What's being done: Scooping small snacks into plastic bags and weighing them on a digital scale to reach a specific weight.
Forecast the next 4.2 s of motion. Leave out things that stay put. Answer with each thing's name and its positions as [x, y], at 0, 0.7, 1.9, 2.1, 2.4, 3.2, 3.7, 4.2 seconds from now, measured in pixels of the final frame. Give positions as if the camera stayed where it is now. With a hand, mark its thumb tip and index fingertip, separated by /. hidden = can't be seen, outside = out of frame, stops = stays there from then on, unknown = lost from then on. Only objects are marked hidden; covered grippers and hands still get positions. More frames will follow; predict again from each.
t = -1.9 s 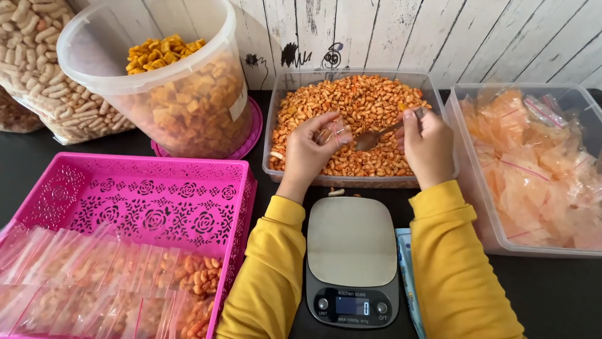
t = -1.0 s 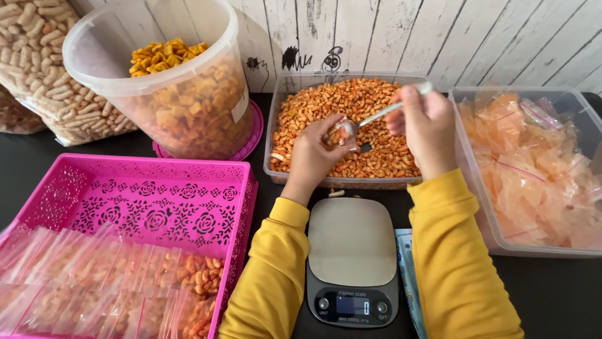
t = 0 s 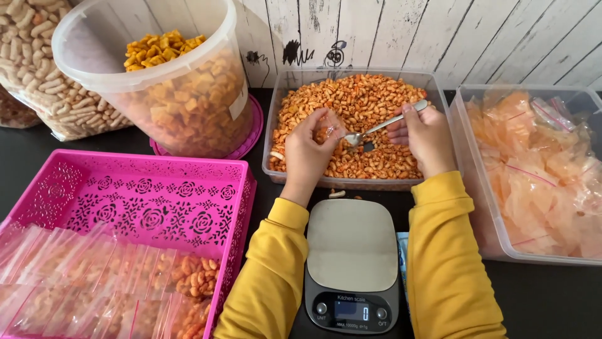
metal spoon: [384, 124] [386, 112] [383, 127] [394, 119] [414, 106] [395, 130] [387, 148] [381, 164]
small clear zip bag: [328, 129] [337, 136] [330, 131] [326, 128] [330, 131] [319, 131] [361, 182] [357, 246]
left hand: [344, 132]/[326, 109] [355, 145]/[340, 113] [348, 133]/[327, 110] [347, 131]/[325, 109] [341, 133]/[328, 113] [327, 121]/[328, 103] [354, 157]/[361, 151] [348, 224]/[343, 222]
right hand: [411, 107]/[398, 114] [420, 87]/[405, 99] [411, 107]/[399, 115] [427, 102]/[415, 109] [456, 89]/[439, 97] [400, 133]/[399, 124] [380, 172]/[382, 158] [368, 221]/[367, 220]

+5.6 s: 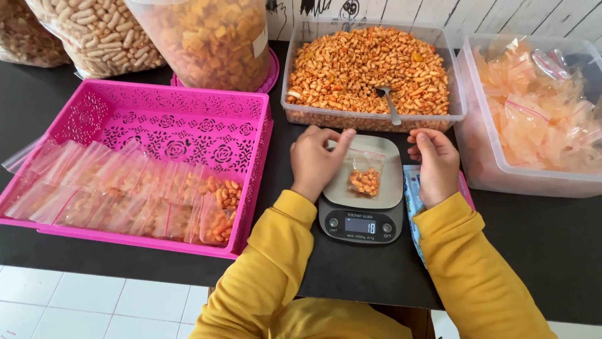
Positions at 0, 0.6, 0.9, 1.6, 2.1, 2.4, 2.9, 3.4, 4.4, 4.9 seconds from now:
metal spoon: [389, 104] [389, 104] [389, 104] [389, 104] [389, 104] [389, 104] [391, 106] [400, 64] [392, 19] [386, 97]
small clear zip bag: [364, 173] [364, 173] [364, 173] [367, 168] [370, 79] [369, 66] [333, 54] [332, 58] [341, 60] [338, 53]
left hand: [352, 135]/[339, 144] [294, 119]/[310, 127] [293, 119]/[310, 128] [369, 145]/[363, 142] [377, 81]/[360, 83] [386, 86]/[379, 38] [359, 57]/[346, 38] [357, 57]/[341, 36] [365, 64]/[343, 29] [343, 43]/[348, 24]
right hand: [421, 134]/[415, 131] [423, 133]/[416, 130] [422, 134]/[417, 131] [388, 149]/[389, 143] [402, 68]/[396, 62] [383, 62]/[377, 52] [401, 105]/[386, 100] [400, 52]/[398, 64] [402, 8]/[397, 13] [380, 108]/[382, 93]

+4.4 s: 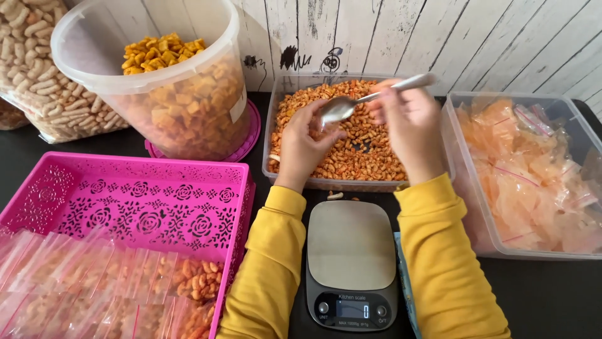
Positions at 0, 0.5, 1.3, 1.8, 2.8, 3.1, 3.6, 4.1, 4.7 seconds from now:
metal spoon: [373, 96] [371, 161] [376, 167] stops
small clear zip bag: [323, 128] [320, 124] [350, 254] [349, 249] [349, 249] [350, 252] [276, 298] [195, 292] [176, 336]
left hand: [348, 134]/[324, 100] [324, 116]/[329, 96] [354, 227]/[344, 227] [283, 198]/[291, 198] [289, 199]/[301, 201] [346, 227]/[337, 229] [268, 313]/[263, 314] [185, 294]/[181, 277] [182, 293]/[164, 277]
right hand: [384, 90]/[378, 91] [367, 174]/[368, 158] [362, 230]/[360, 228] [400, 210]/[392, 202] [416, 205]/[409, 199] [395, 210]/[390, 202] [293, 286]/[284, 265] [219, 273]/[213, 266] [212, 263]/[205, 251]

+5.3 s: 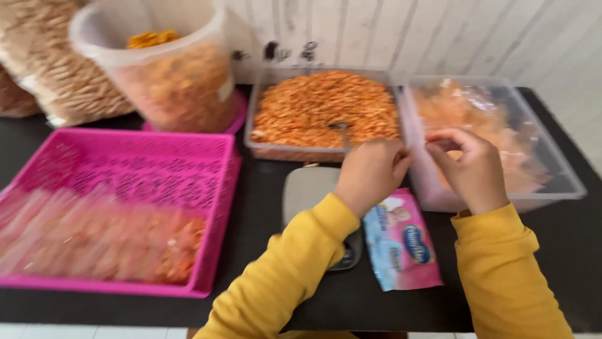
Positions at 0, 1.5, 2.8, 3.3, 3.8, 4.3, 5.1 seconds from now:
metal spoon: [345, 136] [345, 136] [345, 136] [343, 108] [354, 110] [369, 89] [356, 102]
small clear zip bag: hidden [430, 112] [314, 117] [311, 116] [311, 117] [302, 119] [293, 111]
left hand: [407, 160]/[395, 166] [430, 117]/[435, 104] [330, 123]/[320, 102] [323, 122]/[314, 102] [322, 123]/[312, 102] [297, 121]/[294, 97] [298, 115]/[289, 94]
right hand: [430, 147]/[429, 140] [462, 170]/[446, 157] [352, 117]/[336, 112] [344, 104]/[345, 104] [370, 99]/[366, 103] [395, 76]/[383, 84] [369, 91]/[365, 97]

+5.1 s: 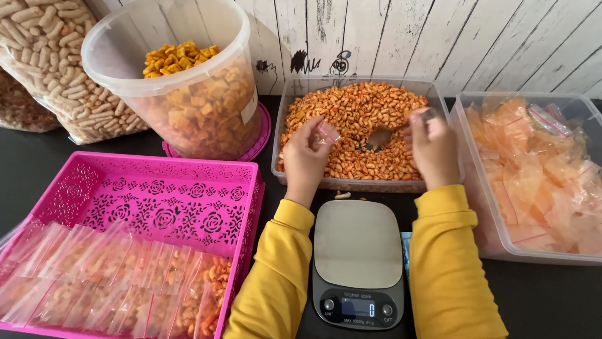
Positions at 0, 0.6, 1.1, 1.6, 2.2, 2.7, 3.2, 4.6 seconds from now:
metal spoon: [400, 127] [411, 123] [370, 128] [390, 133] [391, 133] [393, 118] [388, 145] [384, 160]
small clear zip bag: [325, 136] [332, 139] [334, 143] [327, 137] [326, 137] [335, 142] [326, 137] [364, 248]
left hand: [330, 140]/[320, 117] [335, 144]/[326, 119] [358, 152]/[333, 115] [344, 140]/[325, 117] [343, 139]/[323, 117] [344, 144]/[327, 115] [338, 134]/[324, 109] [312, 201]/[304, 191]
right hand: [416, 115]/[411, 121] [438, 110]/[425, 117] [382, 119]/[373, 123] [407, 123]/[400, 127] [410, 124]/[401, 127] [414, 102]/[407, 107] [388, 151]/[386, 141] [399, 216]/[394, 202]

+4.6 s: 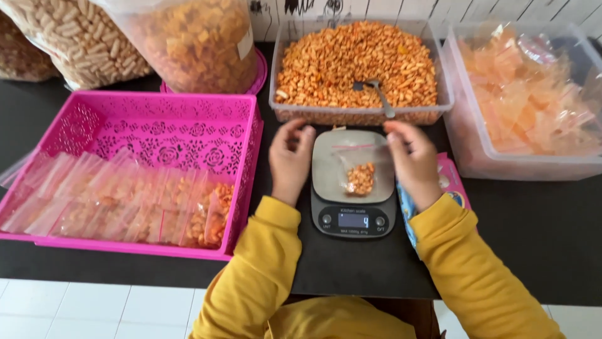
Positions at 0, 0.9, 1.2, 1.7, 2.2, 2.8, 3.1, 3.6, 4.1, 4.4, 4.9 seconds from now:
small clear zip bag: [358, 169] [360, 170] [338, 167] [106, 145] [82, 147] [77, 149] stops
small clear zip bag: hidden hidden hidden hidden hidden hidden hidden hidden hidden [488, 78] [418, 81]
left hand: [309, 130]/[301, 121] [347, 142]/[341, 143] [338, 169]/[325, 154] [88, 154]/[100, 149] [50, 149]/[44, 148] [56, 125]/[11, 101] [217, 62]/[193, 46] [498, 112]/[489, 95] [501, 119]/[500, 114] [497, 75]/[493, 69] [423, 66]/[424, 55]
right hand: [391, 135]/[387, 124] [390, 139]/[388, 125] [355, 161]/[348, 164] [114, 122]/[117, 118] [101, 150]/[99, 138] [112, 122]/[106, 118] [237, 94]/[233, 91] [530, 105]/[520, 89] [511, 127]/[497, 112] [504, 135]/[505, 118] [426, 78]/[421, 68]

